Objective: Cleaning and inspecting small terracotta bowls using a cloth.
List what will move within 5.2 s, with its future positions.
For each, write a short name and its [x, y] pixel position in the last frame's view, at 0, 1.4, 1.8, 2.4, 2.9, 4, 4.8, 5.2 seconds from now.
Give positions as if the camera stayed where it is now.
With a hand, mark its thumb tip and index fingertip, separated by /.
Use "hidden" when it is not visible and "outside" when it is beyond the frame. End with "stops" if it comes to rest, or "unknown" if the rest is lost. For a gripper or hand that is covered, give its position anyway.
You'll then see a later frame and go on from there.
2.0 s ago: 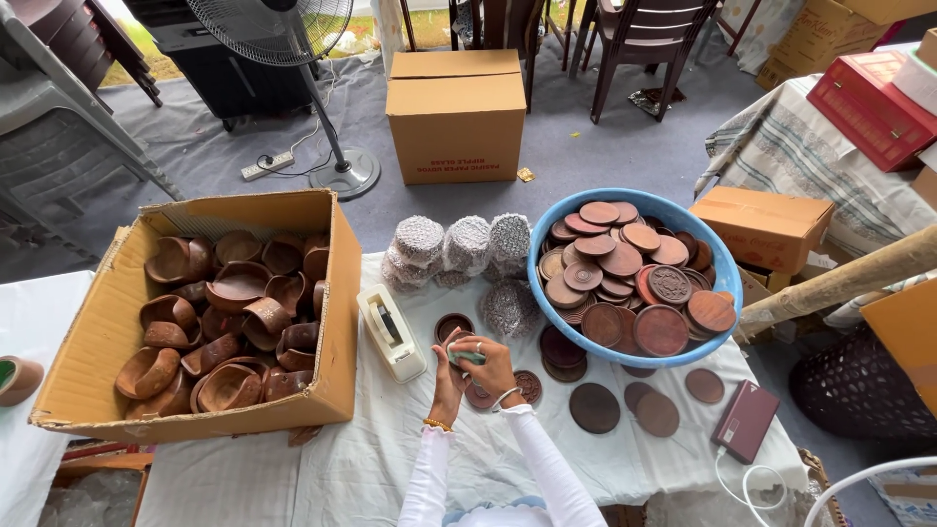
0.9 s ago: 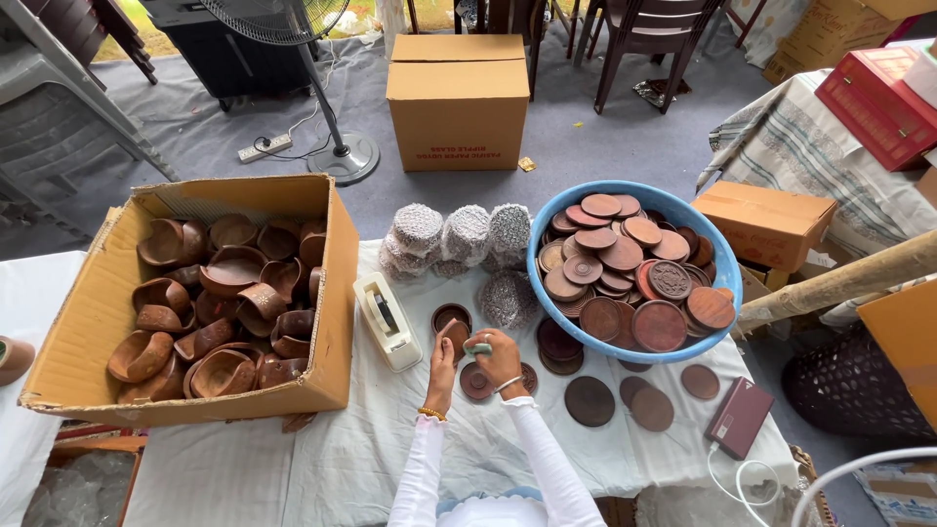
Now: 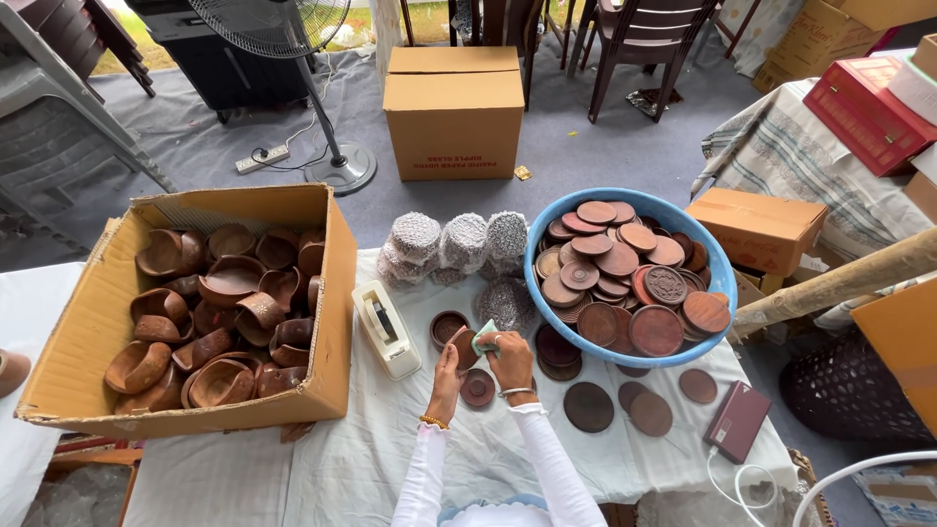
light green cloth: [485, 338] [474, 351] [488, 349] [467, 344] [471, 337] [471, 354] [478, 355] [470, 342]
right hand: [486, 349]/[480, 341] [469, 359]/[466, 343] [480, 340]/[485, 326] [456, 358]/[456, 344] [468, 348]/[467, 336] [461, 355]/[462, 344] [467, 349]/[473, 339] [459, 350]/[458, 338]

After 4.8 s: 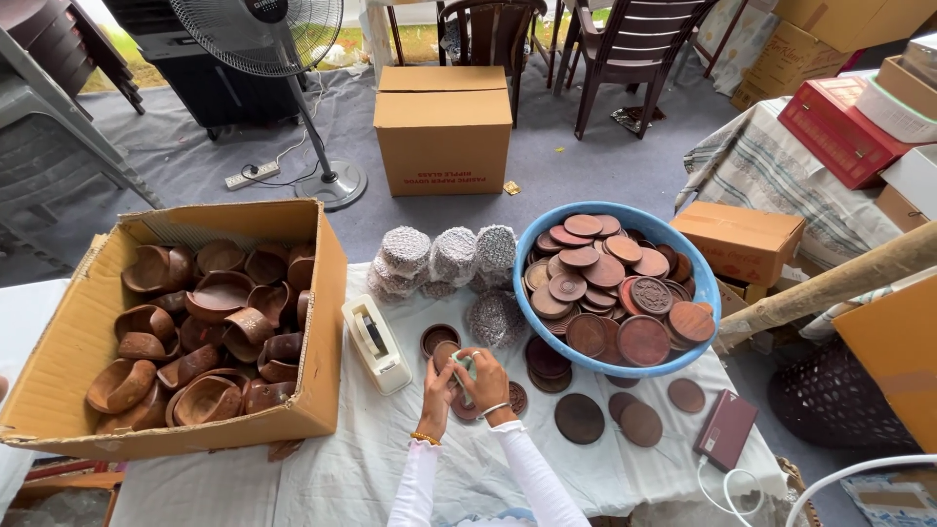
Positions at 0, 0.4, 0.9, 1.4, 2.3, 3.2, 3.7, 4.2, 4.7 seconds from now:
light green cloth: [466, 372] [457, 359] [453, 359] [450, 361] [463, 384] [453, 366] [465, 386] [453, 363] [462, 396]
right hand: [454, 365]/[460, 355] [446, 367]/[445, 355] [448, 362]/[451, 349] [456, 368]/[444, 343] [460, 362]/[460, 349] [461, 369]/[446, 350] [461, 365]/[462, 352] [454, 363]/[445, 347] [462, 366]/[463, 362]

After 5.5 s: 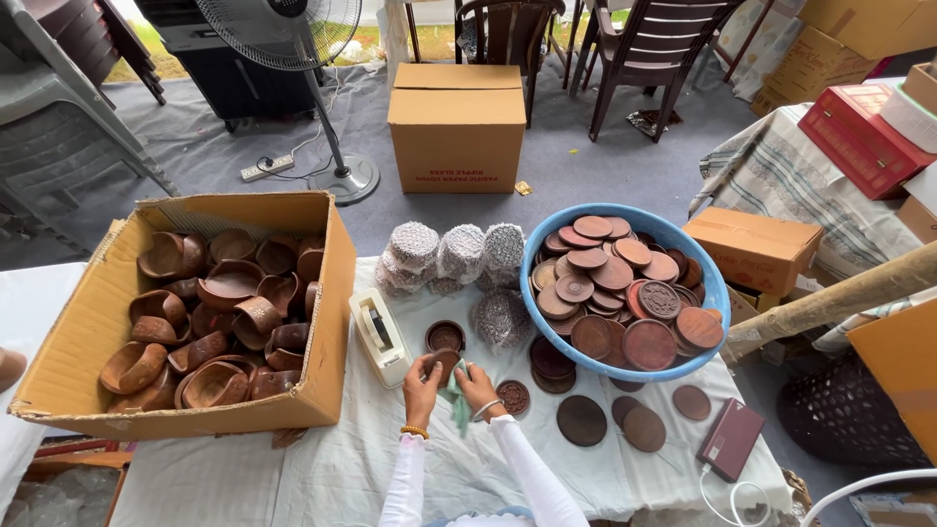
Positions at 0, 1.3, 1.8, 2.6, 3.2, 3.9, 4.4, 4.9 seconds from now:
light green cloth: [460, 395] [458, 369] [473, 380] [459, 364] [463, 395] [467, 391] [471, 376] [476, 372]
round brown disc: [442, 367] [450, 376] [455, 363] [456, 376] [456, 358] [455, 365] [456, 370] [460, 356]
left hand: [437, 364]/[434, 354] [440, 379]/[447, 359] [452, 365]/[449, 354] [455, 375]/[456, 355] [454, 360]/[450, 353] [453, 363]/[452, 353] [456, 371]/[454, 358] [449, 354]/[449, 348]
right hand: [457, 370]/[456, 366] [465, 377]/[450, 356] [471, 354]/[467, 350] [463, 368]/[455, 353] [471, 360]/[463, 363] [472, 359]/[467, 358] [469, 362]/[465, 350] [474, 352]/[477, 339]

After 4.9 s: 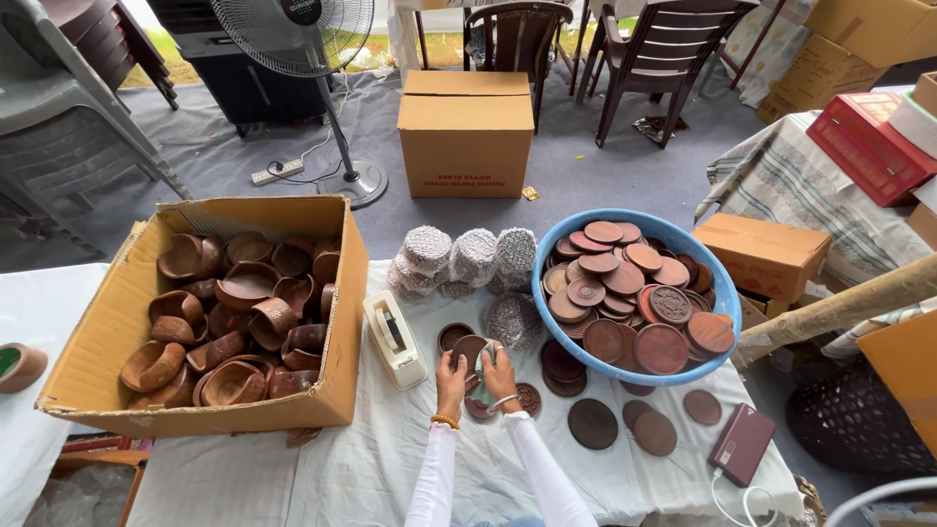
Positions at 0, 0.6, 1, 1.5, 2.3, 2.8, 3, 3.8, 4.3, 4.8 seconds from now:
light green cloth: [485, 370] [467, 346] [477, 364] [451, 357] [458, 352] [467, 386] [460, 396] [470, 392] [477, 388] [479, 373]
round brown disc: [468, 354] [464, 366] [457, 377] [437, 356] [444, 361] [448, 373] [452, 346] stops
left hand: [458, 353]/[458, 347] [459, 360]/[470, 363] [453, 365]/[457, 362] [438, 359]/[436, 347] [446, 352]/[440, 346] [459, 363]/[454, 355] [449, 343]/[441, 338] [450, 358]/[440, 344] [467, 366]/[467, 360] [466, 355]/[483, 356]
right hand: [483, 351]/[486, 338] [473, 346]/[482, 331] [470, 359]/[476, 344] [445, 364]/[452, 344] [448, 373]/[453, 343] [477, 359]/[478, 340] [465, 365]/[474, 344] [468, 354]/[465, 348] [483, 352]/[474, 342] [468, 362]/[473, 353]

